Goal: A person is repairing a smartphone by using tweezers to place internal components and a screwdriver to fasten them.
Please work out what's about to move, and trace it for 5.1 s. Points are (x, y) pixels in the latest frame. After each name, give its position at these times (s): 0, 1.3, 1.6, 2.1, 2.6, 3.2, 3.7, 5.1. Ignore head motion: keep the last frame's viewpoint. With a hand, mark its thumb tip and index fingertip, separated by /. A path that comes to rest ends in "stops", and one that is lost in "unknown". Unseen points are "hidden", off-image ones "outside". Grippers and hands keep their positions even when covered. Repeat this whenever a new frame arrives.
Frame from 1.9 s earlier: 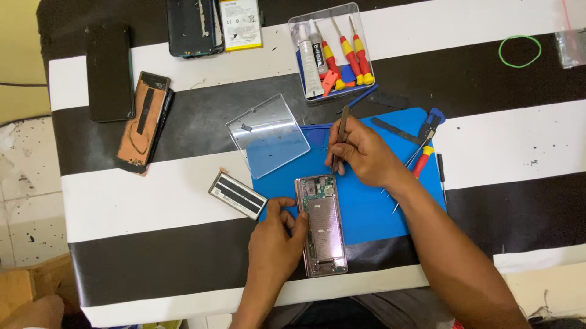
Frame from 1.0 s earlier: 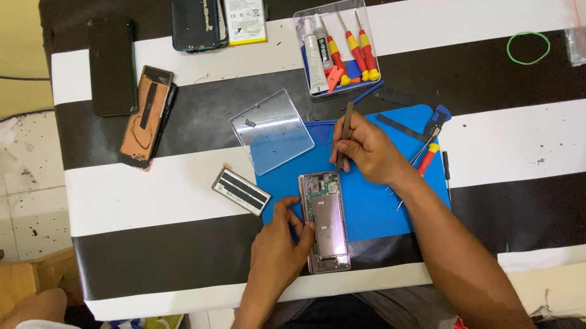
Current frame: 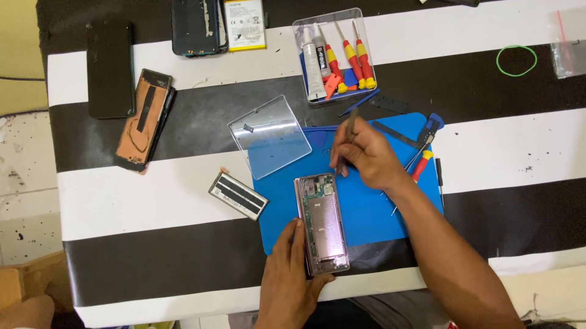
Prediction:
metal tweezers: (346, 140) (380, 116) (368, 124) (359, 128) stops
left hand: (332, 277)/(298, 221) (199, 107)/(205, 101) (199, 102)/(210, 98) (205, 101)/(217, 100) (206, 101)/(218, 100) stops
right hand: (335, 144)/(337, 149) (369, 118)/(372, 114) (355, 124)/(363, 118) (348, 131)/(354, 126) (349, 130)/(357, 123) (345, 132)/(353, 127) stops

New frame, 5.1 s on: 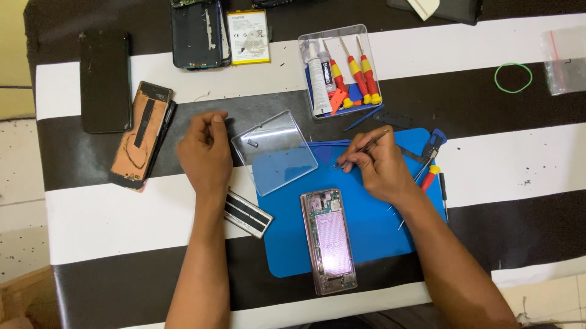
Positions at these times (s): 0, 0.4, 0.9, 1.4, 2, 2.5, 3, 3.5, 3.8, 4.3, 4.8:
right hand: (352, 149)/(360, 146) (352, 150)/(359, 147) (352, 152)/(359, 148) (351, 151)/(359, 148) (356, 151)/(364, 146) (354, 153)/(362, 150) (355, 152)/(363, 148) (352, 153)/(361, 148) (351, 152)/(359, 147) (345, 160)/(355, 155) (346, 160)/(358, 151)

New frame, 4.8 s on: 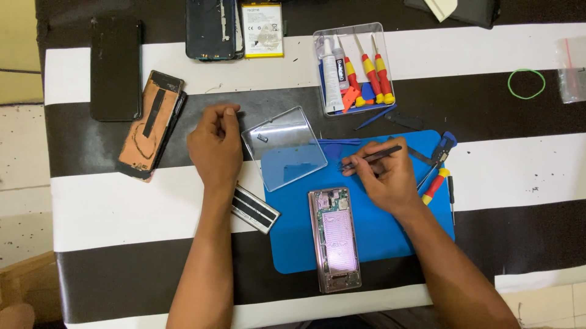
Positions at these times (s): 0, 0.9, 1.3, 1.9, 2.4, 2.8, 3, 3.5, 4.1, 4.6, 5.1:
metal tweezers: (372, 157) (370, 158) (370, 158) (384, 150) (391, 140) (426, 131) (429, 129) (438, 131) (425, 129) (463, 121) (448, 122)
left hand: (227, 112)/(237, 112) (228, 113)/(238, 112) (228, 113)/(238, 112) (227, 113)/(237, 112) (226, 112)/(237, 110) (226, 112)/(237, 111) (226, 113)/(236, 111) (250, 128)/(256, 115) (257, 131)/(258, 116) (245, 119)/(250, 116) (242, 127)/(244, 125)
right hand: (356, 159)/(369, 151) (355, 158)/(365, 151) (357, 156)/(365, 151) (370, 150)/(384, 143) (379, 137)/(388, 133) (420, 124)/(430, 123) (424, 120)/(434, 118) (424, 125)/(439, 122) (411, 126)/(421, 120) (456, 114)/(465, 109) (442, 115)/(447, 106)

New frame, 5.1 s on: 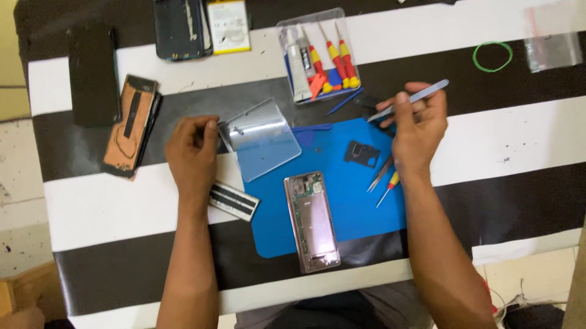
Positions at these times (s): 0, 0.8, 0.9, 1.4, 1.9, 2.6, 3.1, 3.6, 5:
metal tweezers: (408, 101) (397, 108) (396, 109) (393, 113) (392, 113) (383, 109) stops
left hand: (214, 122)/(217, 119) (210, 123)/(214, 121) (209, 123)/(213, 120) (211, 117)/(216, 115) (211, 118)/(216, 115) (213, 116)/(219, 113) (215, 117)/(220, 114) (216, 117)/(221, 114) (183, 118)/(188, 113)
right hand: (401, 94)/(407, 85) (388, 105)/(391, 96) (387, 105)/(391, 96) (384, 109)/(387, 101) (384, 109)/(388, 102) (374, 105)/(377, 97) stops

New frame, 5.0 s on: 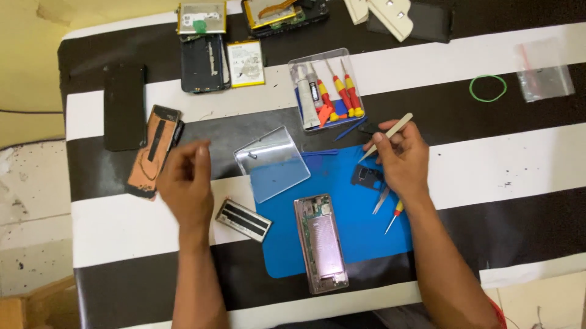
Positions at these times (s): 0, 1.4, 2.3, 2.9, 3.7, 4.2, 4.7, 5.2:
metal tweezers: (385, 137) (389, 139) (396, 144) (379, 152) (373, 153) (374, 152) (359, 164) (352, 174)
black plastic motherboard cover: (367, 177) (367, 177) (367, 177) (367, 177) (354, 186) (355, 186) (335, 197) (322, 181)
left hand: (202, 146)/(207, 142) (334, 263)/(342, 217) (342, 222)/(339, 196) (340, 210)/(347, 192) (296, 190)/(318, 181) (305, 190)/(323, 188) (327, 199)/(328, 190) (307, 186)/(305, 185)
right hand: (377, 134)/(380, 126) (381, 136)/(383, 127) (384, 146)/(387, 134) (370, 158)/(370, 148) (363, 156)/(366, 147) (364, 157)/(365, 148) (350, 169)/(350, 159) (345, 179)/(344, 172)

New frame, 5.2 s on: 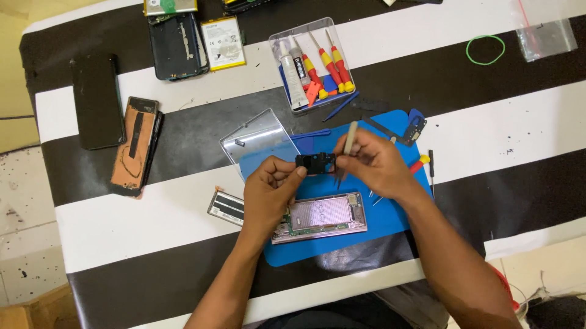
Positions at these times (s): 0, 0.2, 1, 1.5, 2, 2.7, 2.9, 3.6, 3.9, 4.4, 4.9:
opened pink smartphone: (318, 218) (318, 218) (317, 218) (318, 217) (322, 242) stops
metal tweezers: (347, 154) (347, 158) (352, 151) (363, 138) (355, 144) (361, 151) (339, 168) (349, 181) (391, 123) (353, 145) (369, 139)
black plastic motherboard cover: (316, 164) (317, 166) (331, 167) (340, 151) (336, 158) (343, 163) (323, 183) (336, 191) stops
left hand: (300, 170)/(298, 170) (303, 172)/(299, 173) (303, 245)/(278, 181) (282, 246)/(289, 184) (284, 240)/(318, 199) (280, 187)/(293, 173) (289, 186)/(292, 184) (244, 164)/(256, 169) (198, 146)/(217, 152) (166, 123)/(188, 130) (175, 117)/(194, 126)
right hand: (340, 160)/(338, 153) (337, 171)/(334, 164) (342, 157)/(342, 153) (352, 140)/(352, 133) (346, 148)/(345, 140) (353, 158)/(352, 140) (333, 179)/(328, 161) (342, 185)/(340, 173) (380, 126)/(392, 91) (357, 158)/(352, 135) (358, 144)/(366, 138)

